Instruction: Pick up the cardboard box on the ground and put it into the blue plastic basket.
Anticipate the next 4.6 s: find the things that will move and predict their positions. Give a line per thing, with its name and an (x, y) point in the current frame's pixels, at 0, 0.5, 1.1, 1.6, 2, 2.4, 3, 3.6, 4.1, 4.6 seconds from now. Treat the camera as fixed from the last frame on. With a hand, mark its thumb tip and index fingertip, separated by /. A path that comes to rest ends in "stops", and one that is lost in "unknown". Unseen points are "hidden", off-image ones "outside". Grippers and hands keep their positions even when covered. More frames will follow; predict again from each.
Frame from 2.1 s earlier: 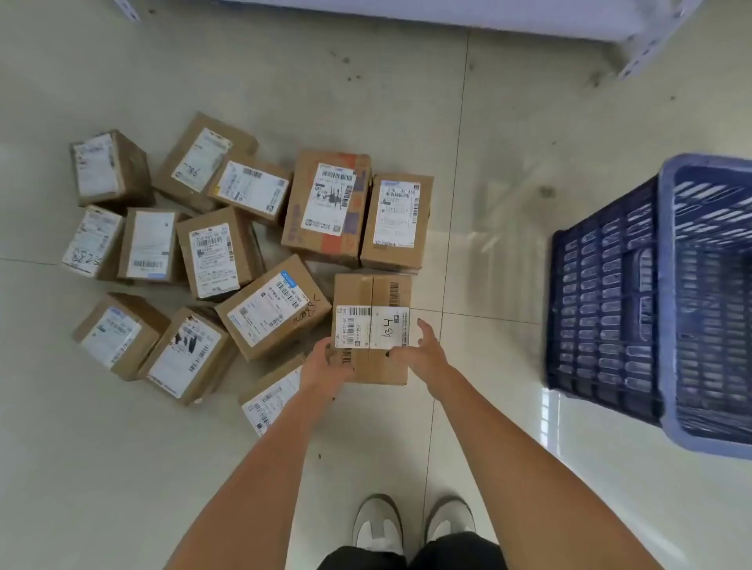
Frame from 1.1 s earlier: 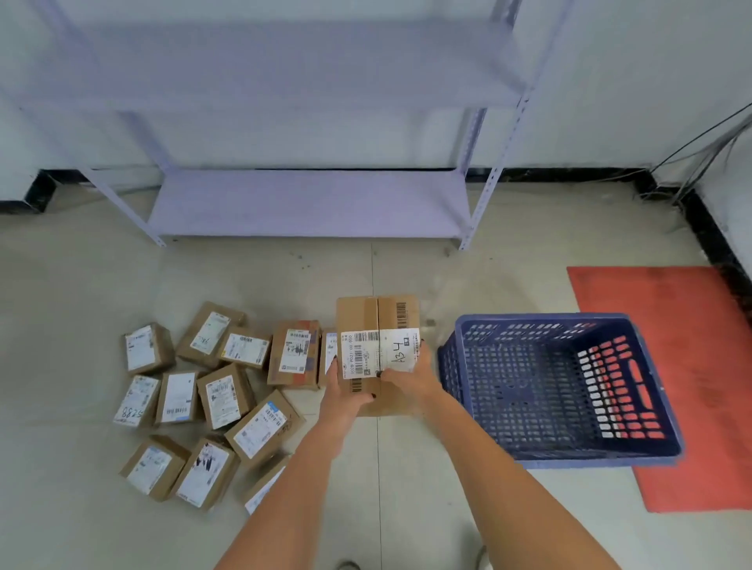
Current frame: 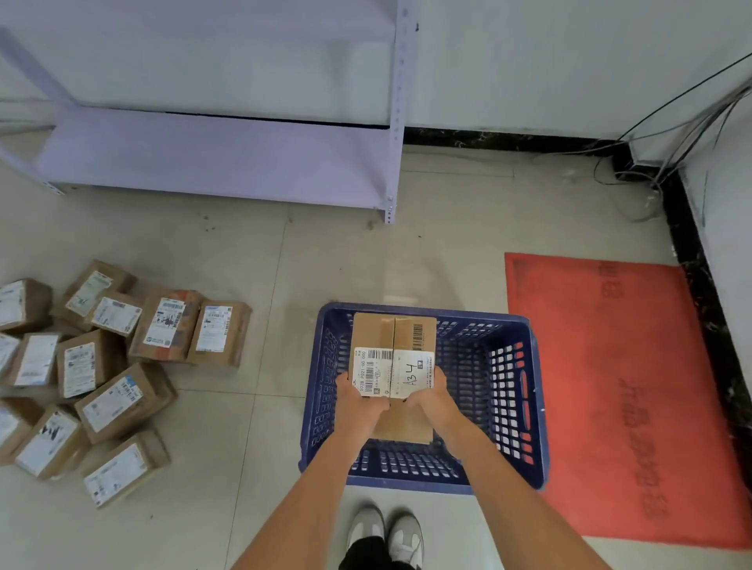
cardboard box with handwritten label across its seam: (394, 375) (372, 376) (364, 367) stops
cardboard box with orange and purple tape: (166, 324) (166, 324) (166, 324) (166, 324) (166, 324) (166, 324) (166, 324) (166, 324) (168, 324) (143, 303)
left hand: (391, 400)/(359, 371) (358, 397)/(342, 371) (358, 384)/(335, 365) (361, 375)/(345, 362) (353, 366)/(338, 334) (304, 351)/(275, 307) (115, 352)/(110, 324) (129, 335)/(123, 318) (153, 332)/(139, 318) (120, 322)/(112, 300)
right hand: (405, 398)/(418, 371) (381, 398)/(388, 374) (372, 387)/(385, 361) (368, 378)/(387, 359) (373, 374)/(397, 342) (336, 348)/(363, 297) (121, 347)/(162, 314) (153, 333)/(180, 311) (171, 328)/(194, 314) (138, 313)/(166, 292)

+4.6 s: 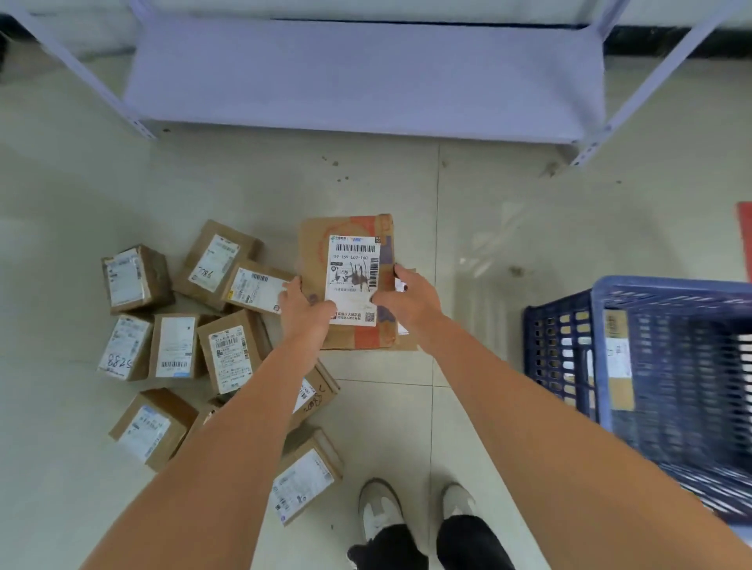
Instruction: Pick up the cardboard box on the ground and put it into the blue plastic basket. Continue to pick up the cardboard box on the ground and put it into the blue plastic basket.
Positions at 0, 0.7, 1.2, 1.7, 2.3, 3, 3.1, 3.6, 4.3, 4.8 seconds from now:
cardboard box with orange and purple tape: (349, 282) (743, 272) outside (643, 374) (625, 356) (639, 364) stops
left hand: (331, 310)/(306, 278) (729, 306)/(667, 232) outside/(728, 355) (634, 387)/(595, 349) (622, 368)/(579, 335) (683, 391)/(644, 353) (708, 385)/(662, 346) (711, 358)/(619, 308) (249, 515)/(225, 463) (214, 507)/(198, 479)
right hand: (372, 299)/(387, 267) outside outside (663, 402)/(667, 361) (638, 376)/(652, 341) (729, 391)/(724, 340) outside/(743, 331) outside (307, 502)/(342, 400) (261, 469)/(286, 399)

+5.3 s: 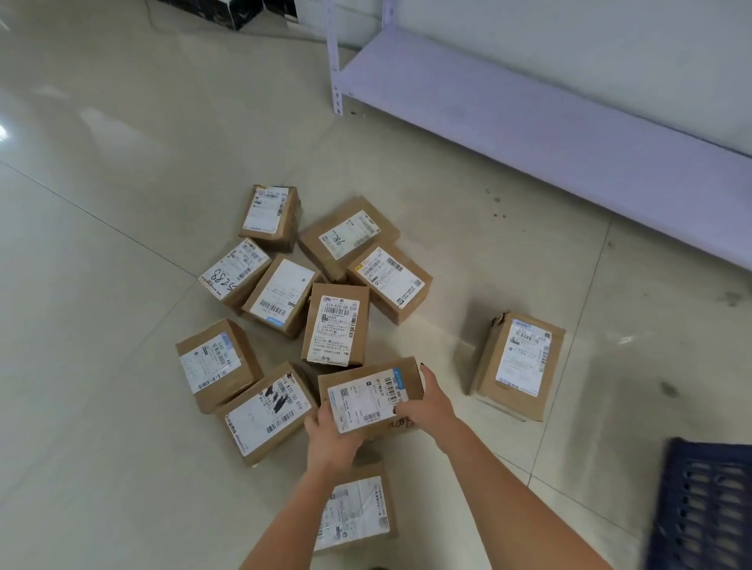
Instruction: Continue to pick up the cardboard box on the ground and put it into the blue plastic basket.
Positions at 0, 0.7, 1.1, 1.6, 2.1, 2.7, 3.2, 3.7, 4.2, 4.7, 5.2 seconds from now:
cardboard box with blue-cornered label and marker writing: (370, 397) (396, 407) (659, 433) outside outside outside outside outside outside stops
left hand: (365, 425)/(336, 398) (369, 438)/(316, 390) (677, 424)/(624, 324) outside outside outside outside outside outside outside (650, 465)/(591, 395)
right hand: (393, 411)/(420, 365) (445, 435)/(482, 350) outside/(734, 449) outside outside outside outside outside outside outside outside

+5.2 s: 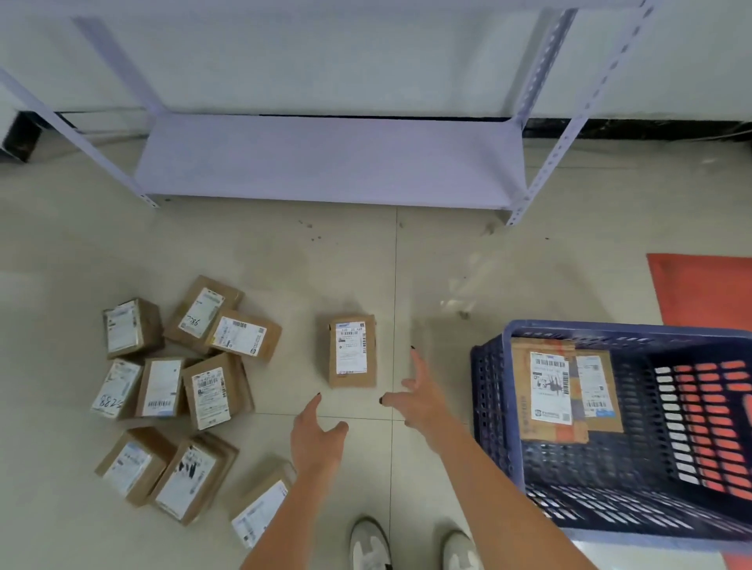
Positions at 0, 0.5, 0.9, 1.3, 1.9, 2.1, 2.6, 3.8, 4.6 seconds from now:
cardboard box with blue-logo white label: (351, 350) (351, 350) (353, 350) (356, 355) (385, 382) (435, 387) (651, 412) (683, 437) (607, 388)
left hand: (340, 422)/(317, 392) (347, 378)/(322, 359) (347, 370)/(335, 351) (351, 381)/(331, 352) (386, 423)/(349, 376) (430, 426)/(392, 374) (684, 450)/(613, 398) (696, 474)/(648, 425) (622, 406)/(604, 388)
right hand: (382, 399)/(407, 347) (364, 377)/(386, 341) (346, 369)/(374, 341) (352, 378)/(380, 344) (387, 435)/(415, 370) (437, 435)/(461, 378) (685, 464)/(679, 399) (719, 465)/(709, 429) (615, 406)/(628, 379)

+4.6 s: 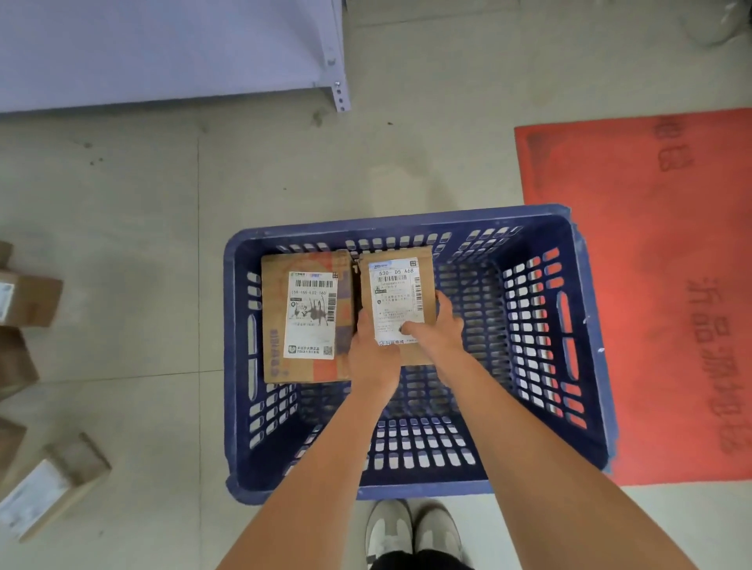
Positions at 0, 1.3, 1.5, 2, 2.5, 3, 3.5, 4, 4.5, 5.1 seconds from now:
cardboard box with densely printed label: (12, 362) (12, 362) (12, 362) (12, 362) (12, 362) (12, 362) outside outside outside outside
left hand: (393, 328)/(380, 307) (128, 514)/(117, 434) outside outside outside outside outside outside outside outside
right hand: (401, 327)/(434, 290) (170, 541)/(216, 426) outside/(18, 507) outside outside outside outside outside outside outside

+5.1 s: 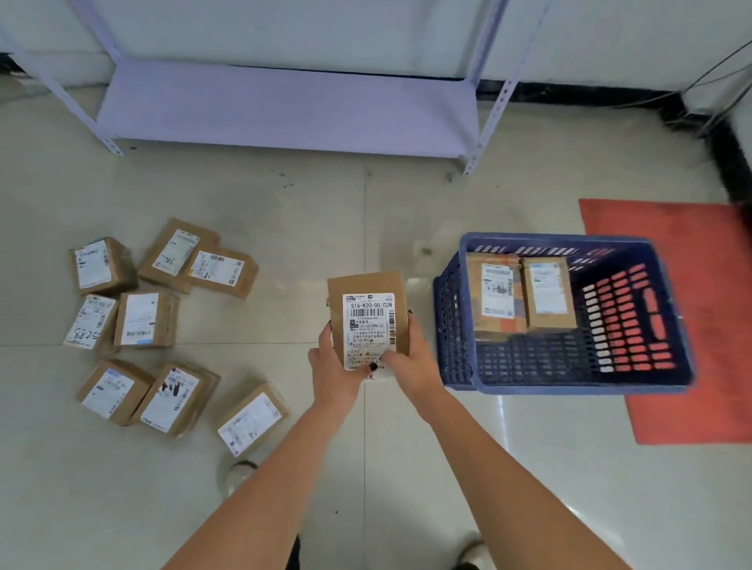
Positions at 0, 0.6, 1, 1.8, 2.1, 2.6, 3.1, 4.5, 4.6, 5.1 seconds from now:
cardboard box with densely printed label: (369, 322) (596, 342) (623, 321) (607, 299) (582, 301) (571, 297) stops
left hand: (377, 366)/(340, 324) (610, 382)/(573, 336) (634, 347)/(609, 313) (616, 311)/(593, 294) (599, 311)/(566, 300) (591, 321)/(568, 305) (607, 306)/(598, 289) unknown
right hand: (381, 356)/(397, 311) (619, 382)/(631, 341) (647, 351)/(659, 317) (627, 303)/(618, 297) (605, 297)/(591, 297) (589, 295)/(578, 292) (614, 303)/(606, 294) unknown

